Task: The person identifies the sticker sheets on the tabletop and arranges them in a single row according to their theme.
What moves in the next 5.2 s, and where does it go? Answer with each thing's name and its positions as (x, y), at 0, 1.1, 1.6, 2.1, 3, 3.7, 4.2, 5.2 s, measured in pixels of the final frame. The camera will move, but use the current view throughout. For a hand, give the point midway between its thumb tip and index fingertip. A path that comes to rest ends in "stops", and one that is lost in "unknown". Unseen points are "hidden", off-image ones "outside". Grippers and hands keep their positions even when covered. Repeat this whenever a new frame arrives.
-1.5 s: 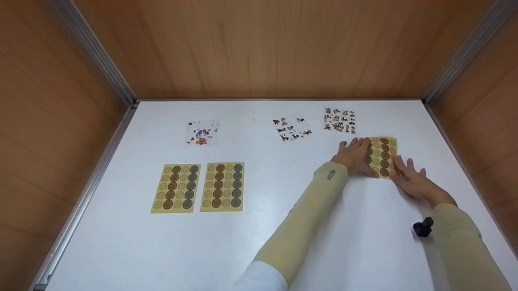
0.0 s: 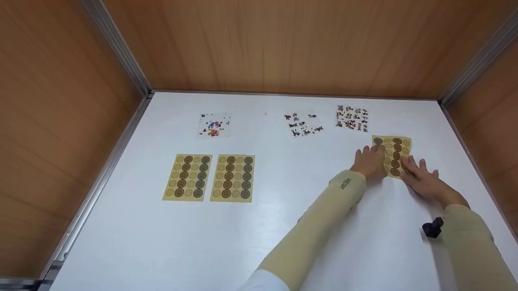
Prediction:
kraft sheet of round stickers: (391, 157) (390, 155) (389, 155) (386, 154) (329, 150) (291, 171) (285, 173) (281, 178)
right hand: (398, 165) (395, 167) (394, 169) (396, 162) (339, 154) (300, 170) (298, 163) (291, 168)

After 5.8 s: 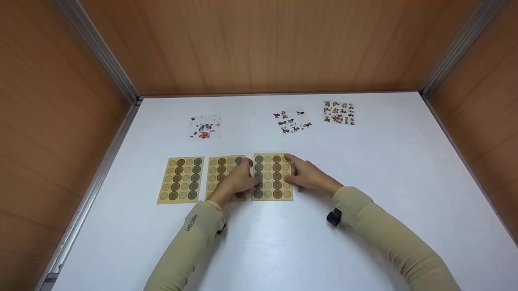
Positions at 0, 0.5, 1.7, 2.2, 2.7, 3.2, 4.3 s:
left hand: (254, 172) (254, 173) (253, 172) (254, 171) (254, 170) (253, 169) (195, 128)
right hand: (280, 167) (280, 167) (277, 169) (278, 171) (276, 172) (275, 171) (246, 152)

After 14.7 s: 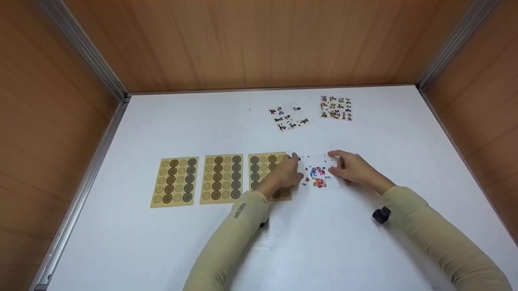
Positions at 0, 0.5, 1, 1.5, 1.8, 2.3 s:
left hand: (295, 163) (295, 163) (296, 162) (302, 161) (294, 149) unknown
right hand: (325, 163) (325, 163) (325, 164) (325, 159) (323, 146) unknown

